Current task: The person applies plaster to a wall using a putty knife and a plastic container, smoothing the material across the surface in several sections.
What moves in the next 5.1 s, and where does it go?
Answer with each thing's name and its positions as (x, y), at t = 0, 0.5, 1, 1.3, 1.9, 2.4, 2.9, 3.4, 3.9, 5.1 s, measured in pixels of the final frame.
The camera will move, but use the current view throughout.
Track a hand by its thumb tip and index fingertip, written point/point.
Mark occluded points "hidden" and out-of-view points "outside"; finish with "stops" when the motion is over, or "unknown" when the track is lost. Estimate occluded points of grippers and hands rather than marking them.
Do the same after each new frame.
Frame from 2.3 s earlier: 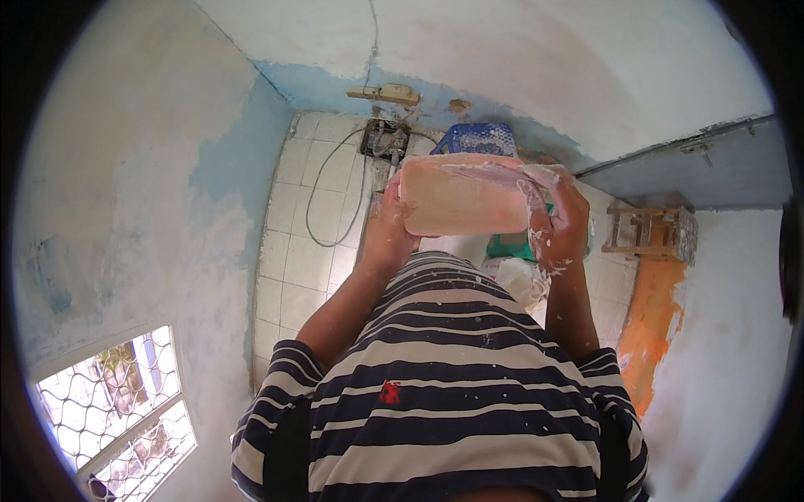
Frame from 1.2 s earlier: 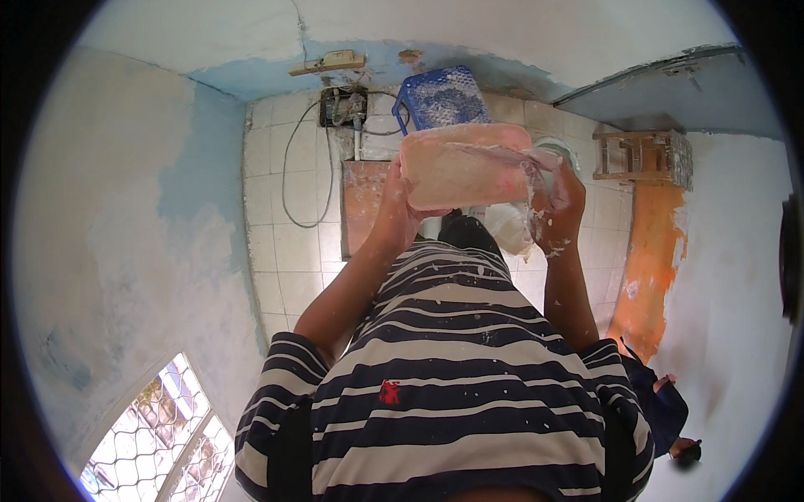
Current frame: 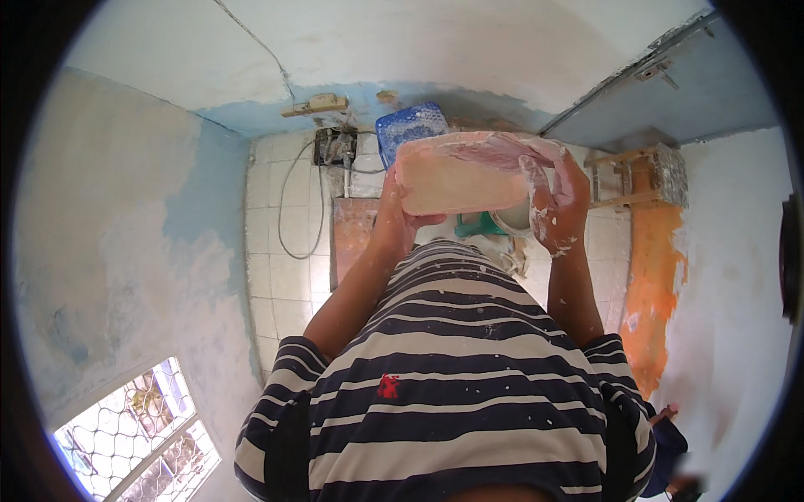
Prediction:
pink plastic container: (461, 174) (456, 165) (453, 174) (458, 172) (474, 170) (481, 177) (471, 183) (470, 178) (477, 185) (467, 183)
red plaster-covered putty knife: (505, 154) (502, 154) (505, 161) (511, 169) (531, 174) (540, 164) (523, 165) (523, 158) (519, 161) (512, 167)
left hand: (409, 181)/(416, 162) (404, 167)/(409, 149) (406, 167)/(406, 157) (415, 167)/(407, 152) (429, 177)/(424, 149) (425, 174)/(450, 170) (419, 185)/(442, 175) (419, 171)/(425, 161) (424, 177)/(439, 169) (411, 182)/(433, 176)
right hand: (528, 163)/(528, 144) (529, 168)/(531, 146) (532, 173)/(533, 153) (538, 183)/(541, 162) (557, 187)/(559, 168) (566, 182)/(571, 160) (548, 180)/(552, 157) (548, 171)/(553, 153) (546, 172)/(549, 155) (536, 183)/(538, 160)

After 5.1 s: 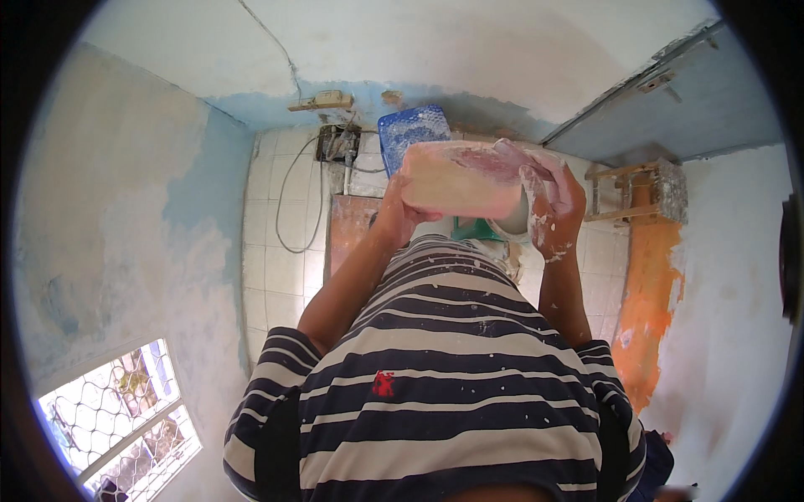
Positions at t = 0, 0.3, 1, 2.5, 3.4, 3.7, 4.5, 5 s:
pink plastic container: (461, 179) (458, 185) (408, 147) (287, 94) (280, 104) (288, 115) (298, 264) (227, 245)
red plaster-covered putty knife: (504, 162) (492, 164) (430, 117) (296, 57) (265, 64) (271, 76) (288, 252) (212, 238)
left hand: (405, 175)/(429, 172) (399, 173)/(423, 171) (348, 147)/(365, 138) (263, 108)/(262, 90) (247, 123)/(262, 114) (249, 138)/(276, 126) (246, 266)/(269, 247) (197, 256)/(213, 236)
right hand: (528, 178)/(530, 156) (519, 175)/(521, 154) (455, 122)/(455, 106) (310, 57)/(314, 51) (278, 62)/(281, 52) (286, 80)/(288, 68) (310, 274)/(318, 255) (226, 262)/(227, 245)

